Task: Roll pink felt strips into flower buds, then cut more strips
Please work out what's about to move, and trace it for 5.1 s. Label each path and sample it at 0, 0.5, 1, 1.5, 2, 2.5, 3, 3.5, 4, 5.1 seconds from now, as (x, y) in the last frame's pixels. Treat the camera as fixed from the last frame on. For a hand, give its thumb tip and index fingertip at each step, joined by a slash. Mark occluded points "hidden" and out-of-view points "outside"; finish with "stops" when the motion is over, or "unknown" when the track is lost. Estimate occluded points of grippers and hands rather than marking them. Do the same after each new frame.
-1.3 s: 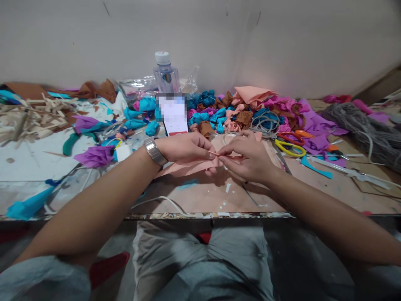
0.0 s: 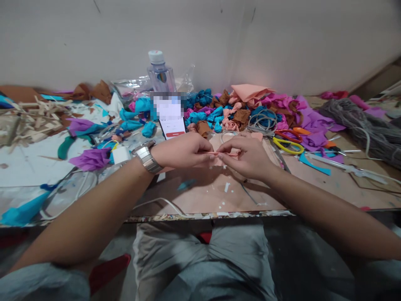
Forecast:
peach-pink felt strip: (216, 156) (217, 159) (211, 151) (213, 158) (213, 154) (215, 159) (215, 161) (212, 164) (211, 164) (219, 160)
left hand: (217, 160)/(205, 165) (216, 157)/(205, 164) (196, 140)/(189, 147) (214, 160)/(208, 164) (206, 154)/(204, 152) (217, 159)/(208, 169) (219, 163)/(206, 169) (221, 160)/(216, 170) (219, 158)/(214, 166) (221, 158)/(211, 166)

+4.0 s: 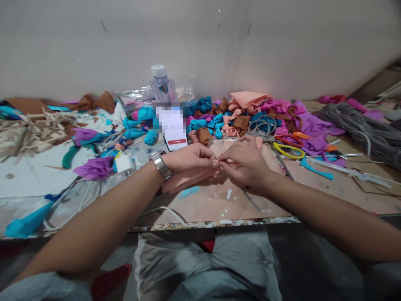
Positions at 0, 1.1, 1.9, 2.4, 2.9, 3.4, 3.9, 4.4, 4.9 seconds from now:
peach-pink felt strip: (213, 171) (221, 167) (216, 161) (219, 165) (219, 166) (215, 168) (214, 168) (220, 165) (222, 163)
left hand: (221, 166)/(216, 173) (223, 165)/(213, 173) (210, 162)/(204, 164) (223, 166)/(214, 174) (217, 164)/(210, 170) (218, 164)/(217, 173) (217, 161)/(213, 170) (218, 163)/(213, 168) (221, 161)/(216, 164)
right hand: (219, 163)/(218, 164) (220, 162)/(222, 166) (225, 159)/(227, 161) (220, 161)/(220, 163) (221, 161)/(220, 162) (221, 162)/(219, 164) (220, 162)/(220, 163) (223, 162)/(222, 165) (224, 157)/(224, 161)

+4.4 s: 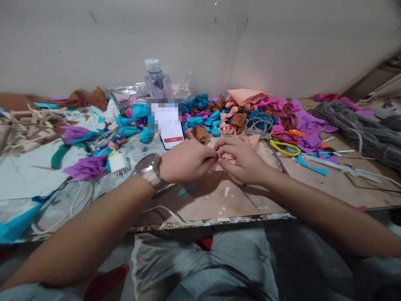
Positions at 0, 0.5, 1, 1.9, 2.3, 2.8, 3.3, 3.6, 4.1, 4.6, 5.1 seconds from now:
left hand: (215, 161)/(210, 166) (219, 159)/(213, 162) (217, 159)/(212, 164) (219, 163)/(209, 167) (217, 161)/(209, 169) (211, 158)/(207, 165) (204, 156)/(203, 159) (208, 169)/(197, 171) (210, 166)/(200, 167) (220, 167)/(214, 177) (217, 165)/(217, 174)

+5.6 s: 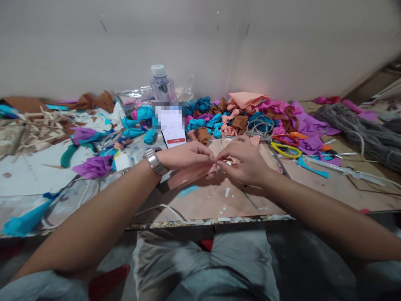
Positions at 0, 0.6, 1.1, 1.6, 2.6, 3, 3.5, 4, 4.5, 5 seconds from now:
peach-pink felt strip: (212, 166) (217, 164) (220, 165) (220, 161) (219, 160) (216, 161) (215, 162) (214, 160) (213, 157) (216, 164)
left hand: (216, 162)/(215, 174) (215, 162)/(212, 169) (218, 162)/(210, 167) (218, 161)/(214, 164) (220, 159)/(214, 166) (215, 159)/(211, 166) (215, 160)/(209, 165) (204, 159)/(206, 158) (200, 150)/(203, 153) (218, 166)/(210, 170)
right hand: (218, 162)/(219, 164) (220, 160)/(220, 164) (222, 159)/(222, 162) (220, 156)/(220, 160) (218, 156)/(221, 160) (220, 155)/(221, 159) (218, 159)/(221, 162) (222, 156)/(224, 161) (223, 153)/(225, 159) (217, 161)/(219, 164)

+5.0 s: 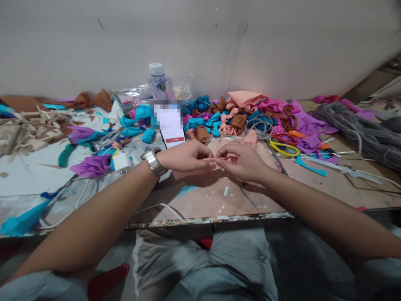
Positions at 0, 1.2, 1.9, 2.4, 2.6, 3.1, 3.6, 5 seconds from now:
left hand: (216, 165)/(208, 169) (215, 159)/(213, 169) (217, 160)/(211, 164) (221, 161)/(214, 164) (220, 158)/(215, 160) (218, 160)/(212, 164) (214, 160)/(208, 165) (206, 149)/(209, 152)
right hand: (216, 160)/(217, 163) (216, 159)/(216, 160) (218, 159)/(219, 163) (221, 158)/(218, 164) (220, 155)/(220, 160) (218, 156)/(219, 161) (222, 155)/(221, 158) (222, 156)/(220, 160)

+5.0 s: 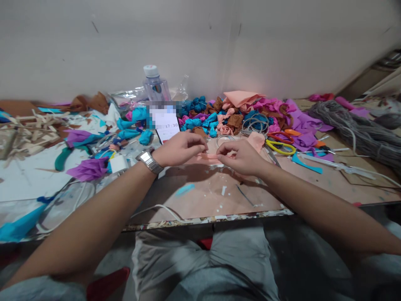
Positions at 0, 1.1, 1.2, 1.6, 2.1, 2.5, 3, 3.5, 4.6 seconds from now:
left hand: (203, 150)/(206, 152) (215, 162)/(209, 169) (216, 163)/(209, 169) (215, 161)/(211, 169) (213, 161)/(213, 168) (211, 157)/(210, 164) (211, 161)/(206, 167) (214, 161)/(208, 166) (209, 154)/(206, 158)

